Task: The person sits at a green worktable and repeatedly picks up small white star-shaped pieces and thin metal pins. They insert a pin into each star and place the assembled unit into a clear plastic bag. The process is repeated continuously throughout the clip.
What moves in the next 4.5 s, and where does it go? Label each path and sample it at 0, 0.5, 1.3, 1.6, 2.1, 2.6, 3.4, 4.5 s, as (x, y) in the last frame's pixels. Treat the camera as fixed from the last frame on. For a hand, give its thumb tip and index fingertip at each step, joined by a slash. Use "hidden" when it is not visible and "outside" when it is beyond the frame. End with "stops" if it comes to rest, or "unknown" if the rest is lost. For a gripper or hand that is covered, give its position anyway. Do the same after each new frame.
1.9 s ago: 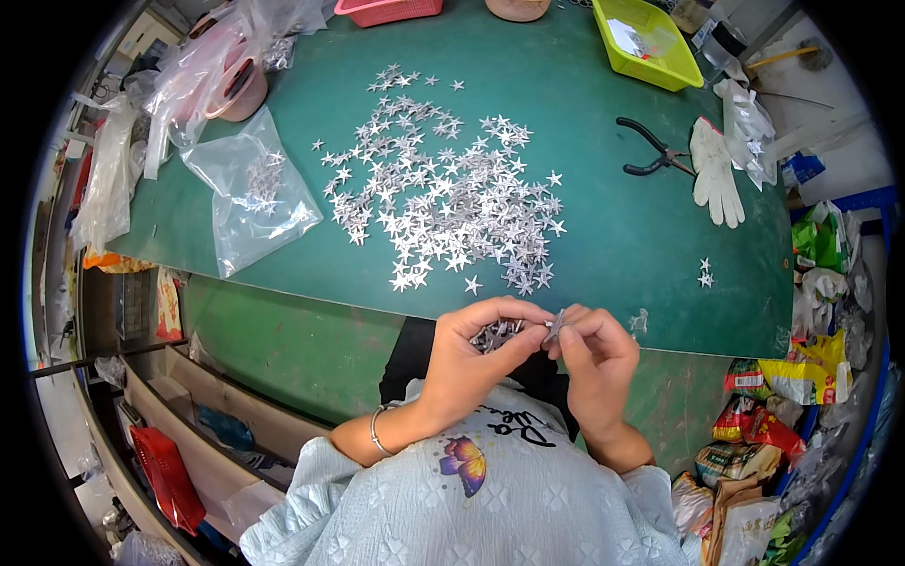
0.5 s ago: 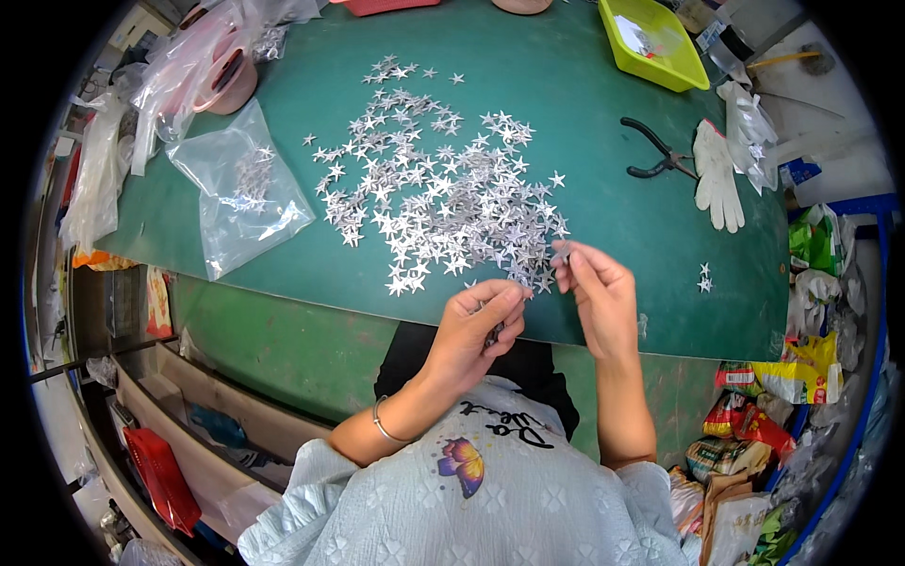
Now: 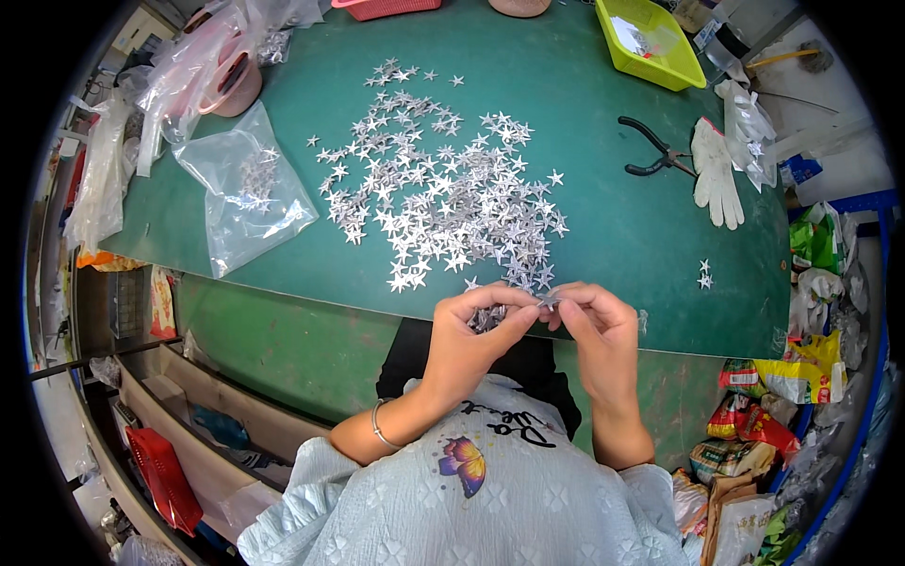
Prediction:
handful of white stars: (486, 318) (484, 322) (501, 330) (490, 319) (312, 271) (233, 177) hidden hidden
left hand: (531, 312)/(537, 310) (527, 316)/(534, 309) (541, 329)/(549, 298) (525, 314)/(525, 301) (303, 253)/(307, 253) (215, 171)/(220, 158) (366, 150)/(335, 138) (472, 247)/(482, 204)
right hand: (559, 306)/(552, 297) (554, 334)/(552, 332) (560, 331)/(560, 331) (532, 325)/(533, 323) (483, 307)/(478, 303) (484, 260)/(483, 255) (401, 137)/(389, 109) (510, 233)/(501, 185)

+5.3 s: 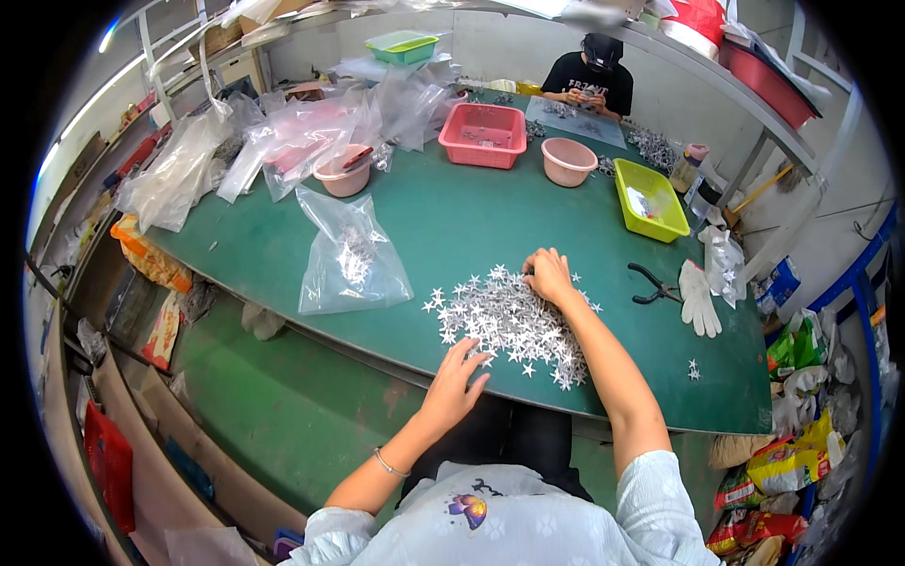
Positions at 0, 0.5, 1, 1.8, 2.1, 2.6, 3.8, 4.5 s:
small white star: hidden hidden (551, 367) (558, 389) (558, 389) hidden hidden hidden
small white star: hidden hidden hidden hidden hidden (578, 352) (554, 377) hidden
left hand: (485, 378)/(487, 356) (517, 358)/(514, 331) (544, 379)/(548, 354) (548, 386)/(554, 389) (553, 384)/(557, 376) (540, 377)/(548, 382) (545, 379)/(555, 375) (549, 385)/(561, 385)
right hand: (526, 281)/(527, 274) (545, 326)/(550, 320) (561, 376)/(566, 364) (565, 389)/(565, 386) (564, 392)/(564, 388) (585, 359)/(587, 353) (589, 375)/(588, 369) (588, 372)/(593, 366)

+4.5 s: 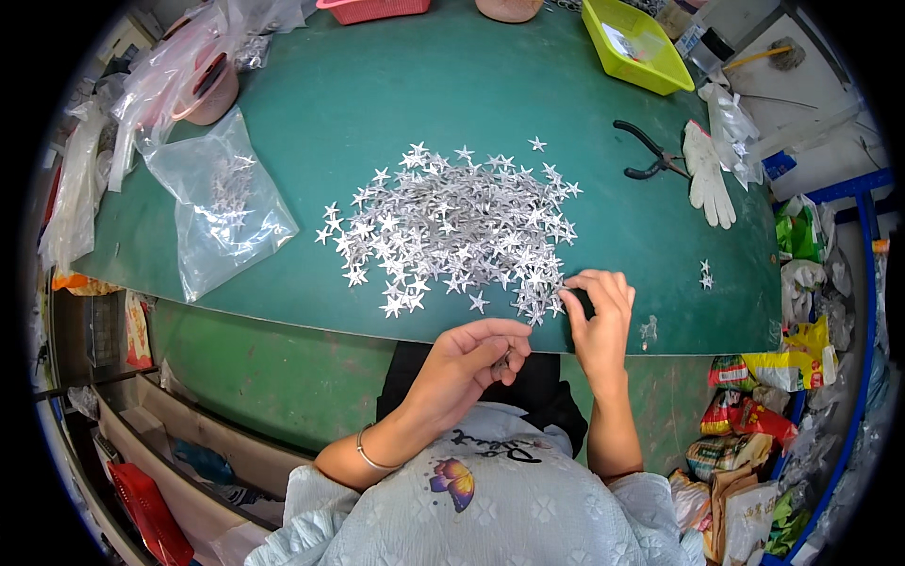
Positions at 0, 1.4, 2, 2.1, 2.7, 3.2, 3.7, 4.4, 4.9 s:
handful of white stars: (502, 362) (491, 358) (485, 351) (485, 350) (490, 352) (486, 357) (492, 361) (484, 356) (493, 359)
small white star: (560, 287) (536, 357) hidden hidden hidden hidden hidden hidden hidden
small white star: hidden hidden (559, 280) (559, 280) (535, 345) (536, 351) (533, 357) hidden hidden
left hand: (509, 337)/(528, 331) (526, 374)/(529, 349) (491, 327)/(503, 329) (492, 326)/(506, 328) (525, 358)/(530, 326) (527, 374)/(528, 336) (531, 380)/(535, 333) (470, 321)/(506, 338) (496, 330)/(518, 324)
right hand: (567, 291)/(575, 284) (545, 357)/(551, 350) (566, 284)/(576, 277) (567, 285)/(577, 279) (548, 356)/(554, 349) (544, 358)/(556, 355) (541, 363)/(552, 357) (564, 276)/(570, 263) (564, 274)/(572, 265)

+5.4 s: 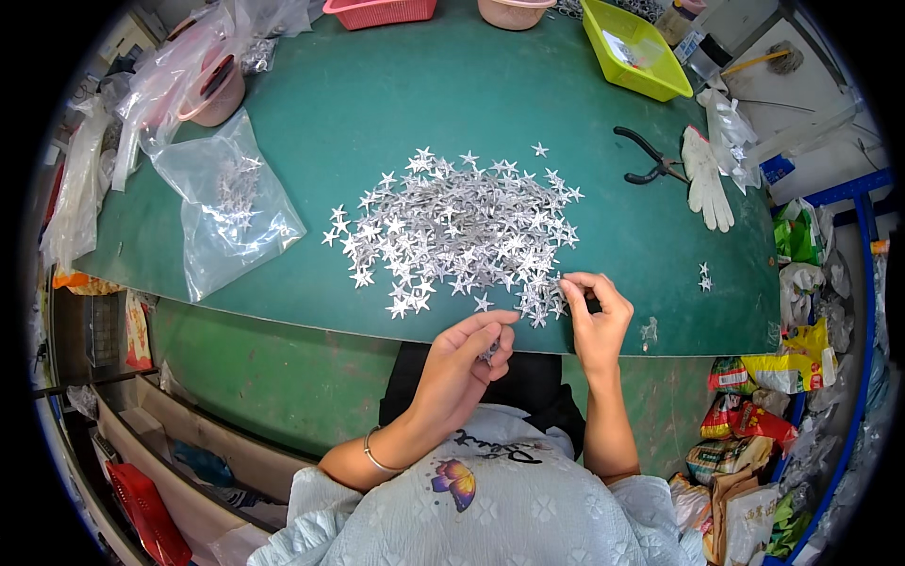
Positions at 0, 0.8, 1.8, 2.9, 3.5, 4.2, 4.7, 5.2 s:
handful of white stars: (489, 351) (493, 345) (489, 354) (484, 351) (477, 358) (477, 360) (491, 364) (494, 373)
small white star: (559, 283) (542, 332) (535, 342) (532, 337) (532, 346) (533, 355) (508, 372) hidden
left hand: (496, 327)/(514, 317) (530, 345)/(532, 315) (528, 359)/(530, 333) (524, 356)/(527, 329) (522, 363)/(526, 334) (521, 362)/(523, 346) (503, 360)/(507, 368) (512, 341)/(532, 338)
right hand: (568, 285)/(572, 280) (552, 319)/(553, 325) (546, 342)/(544, 338) (541, 333)/(541, 325) (542, 346)/(543, 337) (539, 352)/(543, 351) (573, 311)/(579, 305) (578, 297)/(581, 293)

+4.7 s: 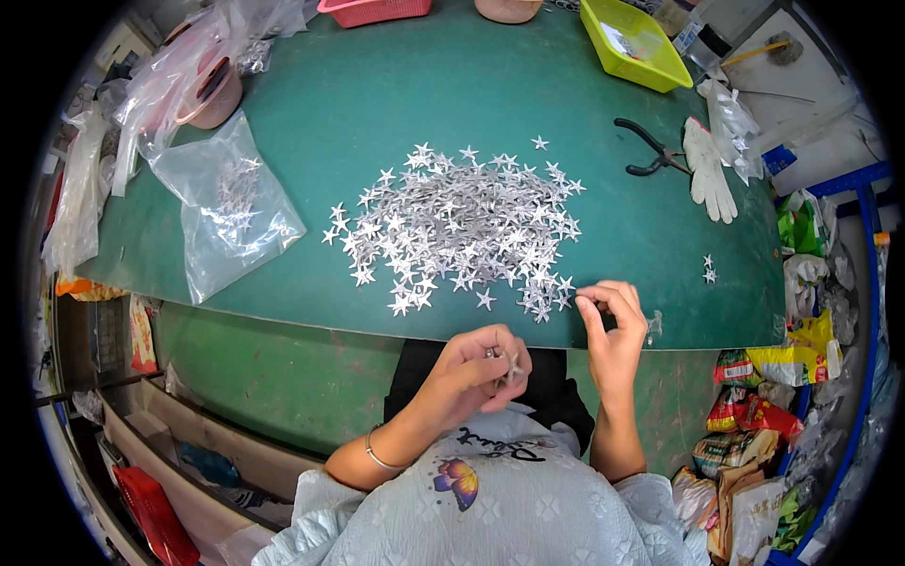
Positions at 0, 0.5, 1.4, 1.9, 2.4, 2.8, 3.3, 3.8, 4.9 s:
small white star: (566, 284) (569, 284) (536, 348) (519, 349) hidden hidden hidden hidden hidden
small white star: (563, 300) (563, 300) (563, 300) (566, 293) (560, 323) (542, 344) (538, 343) (540, 343) (500, 349)
left hand: (507, 355)/(511, 364) (516, 337)/(536, 332) (526, 352)/(525, 346) (512, 333)/(516, 344) (506, 325)/(523, 332) (527, 345)/(535, 335) (521, 344)/(526, 334) (521, 344)/(526, 341) (493, 341)/(506, 347)
right hand: (578, 305)/(584, 299) (583, 291)/(585, 287) (539, 349)/(545, 345) (574, 305)/(583, 288) (571, 329)/(575, 321) (557, 356)/(556, 345) (549, 355)/(549, 346) (546, 353)/(554, 344) (554, 325)/(561, 308)

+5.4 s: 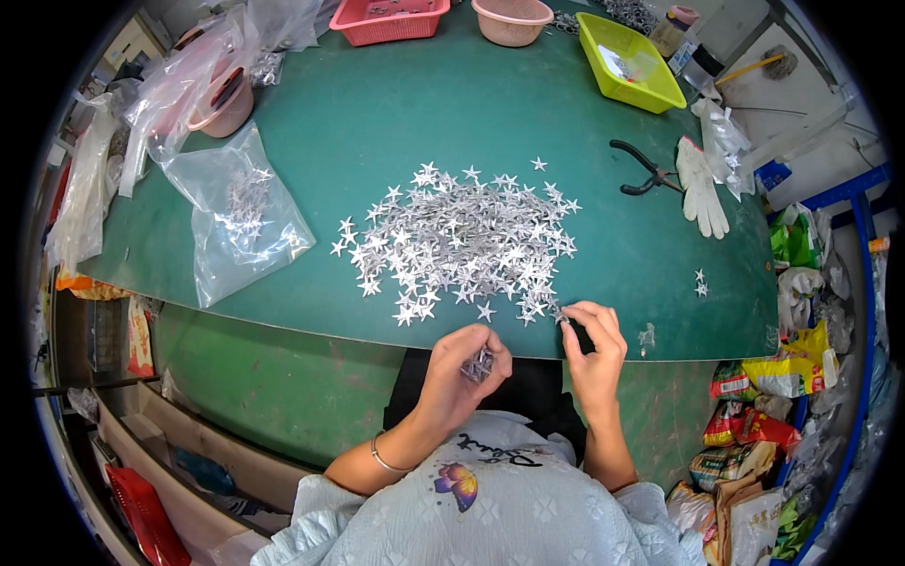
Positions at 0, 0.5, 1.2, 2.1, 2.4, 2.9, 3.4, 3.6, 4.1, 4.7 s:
handful of white stars: (478, 365) (489, 361) (497, 360) (499, 367) (496, 377) (497, 356) (498, 363) (497, 364) (495, 365) (499, 376)
small white star: (561, 316) (551, 344) (537, 350) (537, 360) hidden hidden hidden hidden hidden hidden
small white star: hidden (561, 315) (561, 315) (561, 315) (561, 314) (552, 336) (543, 352) (541, 352) (537, 359) hidden
left hand: (478, 331)/(498, 346) (511, 342)/(526, 337) (528, 365)/(533, 345) (527, 362)/(531, 355) (506, 348)/(520, 354) (526, 356)/(532, 339) (533, 364)/(538, 342) (532, 366)/(538, 342) (527, 364)/(529, 357) (508, 346)/(520, 361)
right hand: (567, 325)/(571, 312) (560, 340)/(557, 334) (547, 355)/(541, 345) (542, 361)/(542, 362) (567, 325)/(575, 313) (562, 334)/(557, 336) (549, 354)/(548, 348) (549, 356)/(549, 348) (544, 360)/(544, 356) (565, 309)/(570, 301)

